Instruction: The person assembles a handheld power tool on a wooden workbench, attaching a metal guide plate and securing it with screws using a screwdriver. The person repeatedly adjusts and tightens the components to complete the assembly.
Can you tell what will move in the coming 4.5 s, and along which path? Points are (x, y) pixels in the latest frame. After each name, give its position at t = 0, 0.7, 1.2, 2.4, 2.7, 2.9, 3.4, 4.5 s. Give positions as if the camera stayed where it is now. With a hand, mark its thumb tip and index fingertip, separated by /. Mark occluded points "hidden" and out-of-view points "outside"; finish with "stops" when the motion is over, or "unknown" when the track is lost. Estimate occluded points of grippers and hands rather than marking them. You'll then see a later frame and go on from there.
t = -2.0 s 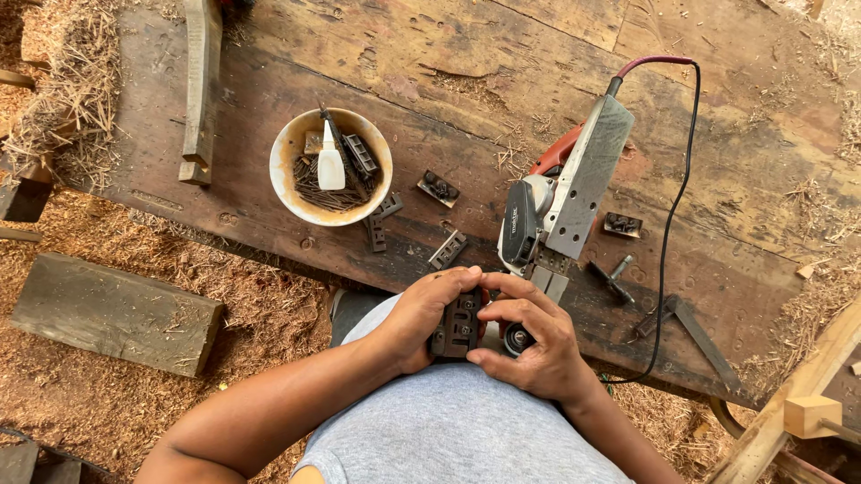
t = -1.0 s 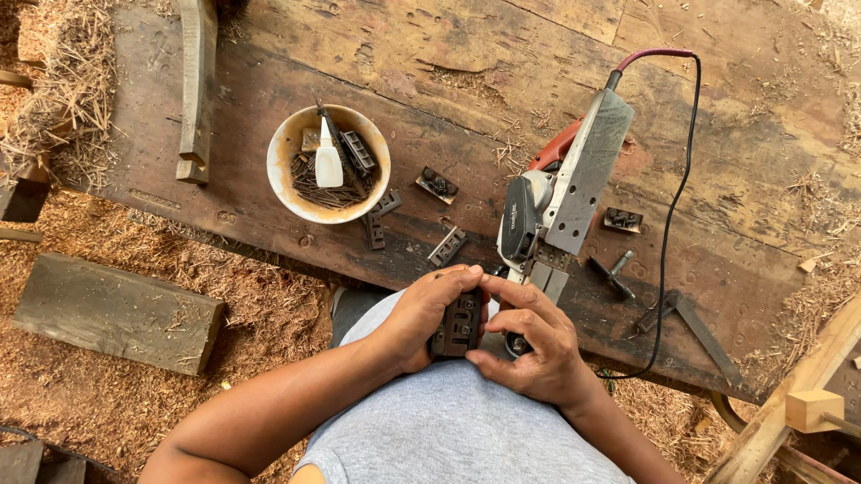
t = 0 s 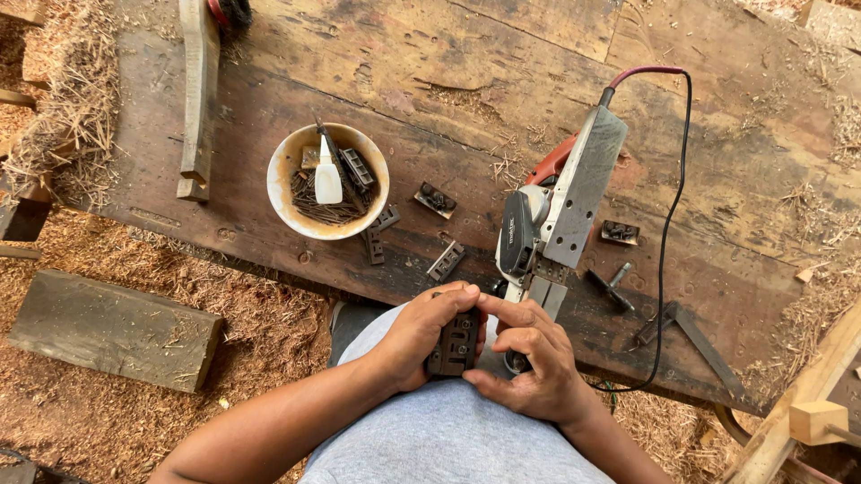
stubby screwdriver: (517, 359) (516, 354) (530, 344) (521, 331) (515, 356) (514, 364) (513, 397) (516, 347)
black blade-setting gauge: (445, 344) (445, 338) (446, 336) (439, 324) (441, 333) (443, 339) (456, 368) (446, 314)
planer blade with slotted plate: (460, 342) (459, 336) (460, 335) (451, 324) (454, 334) (455, 339) (468, 368) (455, 312)
left hand: (471, 288)/(476, 311) (471, 284)/(478, 306) (465, 279)/(478, 313) (417, 246)/(467, 298) (426, 255)/(471, 309) (432, 261)/(473, 314) (465, 297)/(489, 352) (434, 249)/(465, 290)
right hand: (463, 379)/(501, 349) (462, 372)/(501, 343) (513, 369)/(524, 291) (508, 361)/(493, 305) (498, 375)/(477, 330) (494, 379)/(475, 346) (498, 399)/(477, 374) (497, 357)/(496, 326)

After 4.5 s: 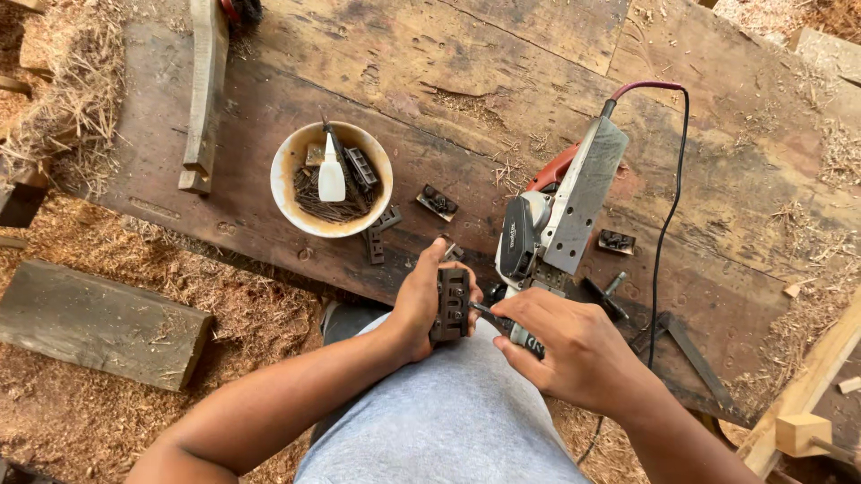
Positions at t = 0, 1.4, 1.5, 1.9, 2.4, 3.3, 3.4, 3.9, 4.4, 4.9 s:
stubby screwdriver: (518, 333) (497, 323) (497, 327) (499, 343) (503, 346) (513, 329) (515, 328) (506, 330) (509, 333) (509, 341)
black blade-setting gauge: (447, 304) (447, 312) (449, 311) (454, 312) (462, 307) (458, 312) (459, 311) (471, 308) (453, 299) (438, 291)
planer blade with slotted plate: (456, 302) (464, 307) (465, 306) (466, 307) (472, 301) (466, 311) (467, 310) (474, 305) (453, 298) (435, 291)
left hand: (438, 240)/(467, 281) (453, 246)/(473, 289) (455, 246)/(474, 288) (459, 250)/(475, 294) (462, 260)/(477, 298) (459, 258)/(477, 291) (459, 257)/(477, 293) (468, 265)/(479, 298) (471, 274)/(476, 304) (477, 285)/(479, 307)
right hand: (499, 343)/(499, 312) (492, 352)/(483, 332) (493, 356)/(480, 325) (478, 361)/(482, 322) (476, 361)/(482, 329) (488, 340)/(494, 309) (491, 339)/(493, 307) (496, 341)/(500, 313) (501, 335)/(493, 315) (493, 349)/(481, 331)

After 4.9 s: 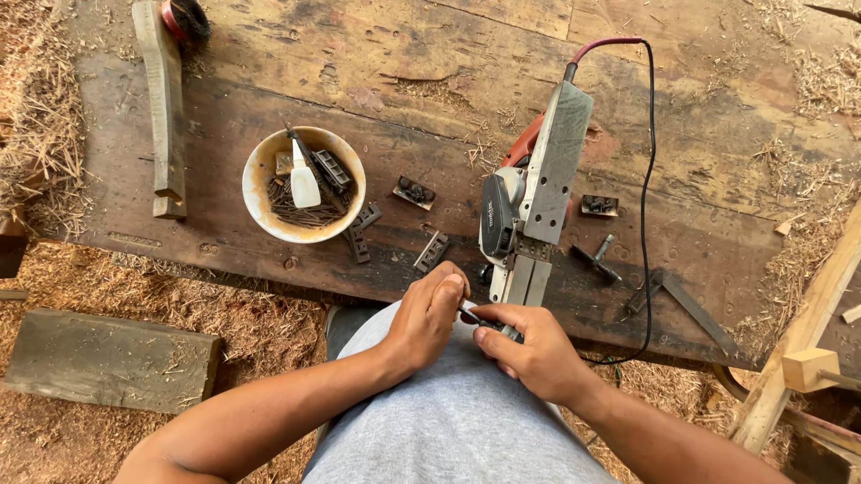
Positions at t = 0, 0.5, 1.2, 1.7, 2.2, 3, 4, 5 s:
electric hand planer: (540, 188) (540, 188) (540, 188) (540, 188) (540, 188) (571, 215) (555, 220) (535, 222)
stubby screwdriver: (495, 325) (469, 300) (384, 226) (395, 247) stops
black blade-setting gauge: (415, 288) (404, 283) (321, 289) (389, 305) (408, 163) (430, 171) stops
planer blade with slotted plate: (419, 287) (406, 284) (331, 286) (430, 319) (570, 326) (536, 271) (523, 269) (514, 268)
left hand: (452, 276)/(460, 296) (389, 238)/(416, 265) (331, 288)/(329, 268) (399, 319)/(413, 299) (406, 159)/(409, 138) (488, 251)/(479, 211) (485, 254)/(477, 214) (478, 255)/(471, 213)
right hand: (479, 336)/(467, 319) (457, 307)/(452, 293) (377, 248)/(392, 207) (429, 335)/(431, 329) (562, 344)/(559, 327) (539, 272)/(531, 263) (535, 268)/(529, 261) (519, 268)/(522, 272)

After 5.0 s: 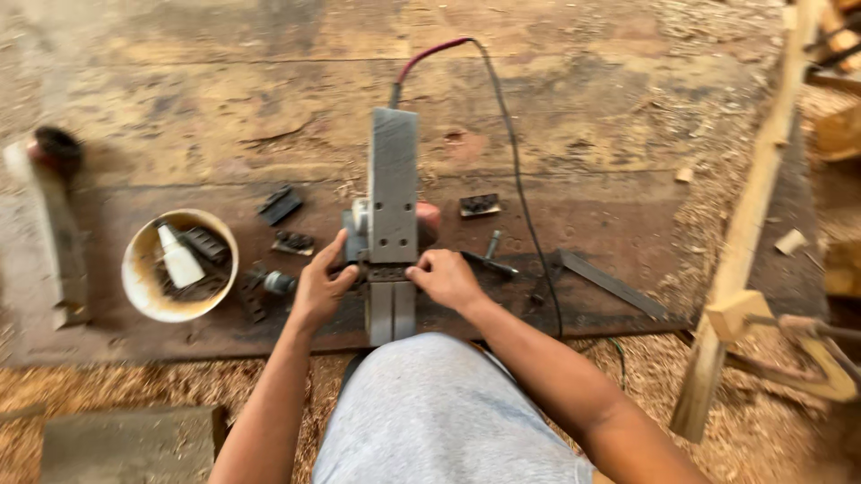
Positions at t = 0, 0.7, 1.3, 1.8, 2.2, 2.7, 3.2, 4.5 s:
electric hand planer: (391, 225) (383, 209) (385, 207) (381, 212) (379, 217) (372, 215) stops
curved metal blade cover plate: (479, 206) (479, 206) (479, 206) (488, 198) (468, 216) (401, 307) (382, 290) (382, 269)
small dark bolts: (479, 203) (482, 194) (521, 202) hidden hidden hidden hidden hidden
left hand: (358, 266)/(343, 227) (351, 265)/(342, 229) (359, 259)/(351, 222) (351, 263)/(344, 227) (352, 263)/(344, 225) (355, 267)/(352, 238) (370, 307)/(359, 307) (368, 268)/(367, 266)
right hand: (408, 269)/(420, 272) (481, 201)/(486, 187) (540, 191)/(533, 192) (504, 206)/(500, 197) (477, 215)/(479, 220) (414, 311)/(422, 307) (402, 296)/(416, 294) (408, 273)/(420, 272)

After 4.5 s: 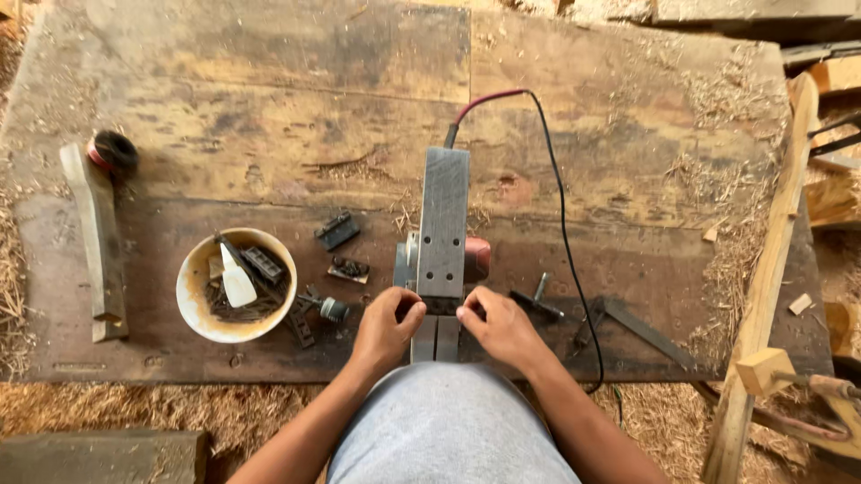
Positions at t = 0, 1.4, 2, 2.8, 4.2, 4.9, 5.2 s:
left hand: (420, 304)/(415, 302) (426, 311)/(431, 316) (399, 299)/(389, 290) (401, 293)/(389, 292) (399, 302)/(415, 282) (400, 284)/(400, 294) (399, 298)/(409, 292)
right hand: (462, 310)/(470, 310) (447, 317)/(443, 302) (466, 304)/(461, 296) (455, 296)/(452, 294) (443, 292)/(462, 295) (447, 295)/(444, 288) (444, 298)/(439, 297)

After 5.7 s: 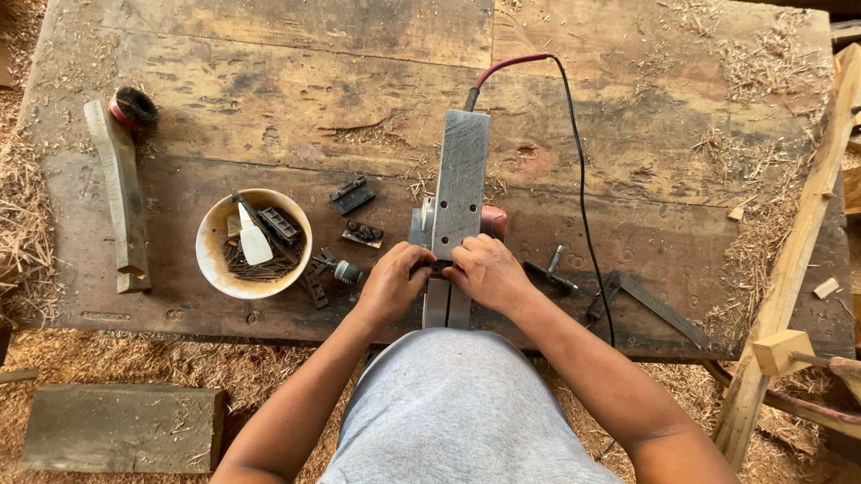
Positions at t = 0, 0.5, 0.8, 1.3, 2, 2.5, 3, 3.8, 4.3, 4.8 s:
curved metal blade cover plate: (441, 269) (456, 268) (454, 270) (449, 270) (453, 253) (459, 250) (456, 254) (460, 248) stops
left hand: (428, 271)/(429, 259) (435, 274)/(438, 264) (437, 274)/(440, 264) (440, 273)/(441, 261) (446, 261)/(448, 242) (447, 257)/(453, 243) stops
right hand: (446, 273)/(462, 266) (470, 272)/(475, 261) (463, 276)/(461, 260) (452, 275)/(462, 266) (463, 263)/(467, 251) (467, 257)/(471, 246) (469, 257)/(468, 250) (463, 261)/(476, 248) stops

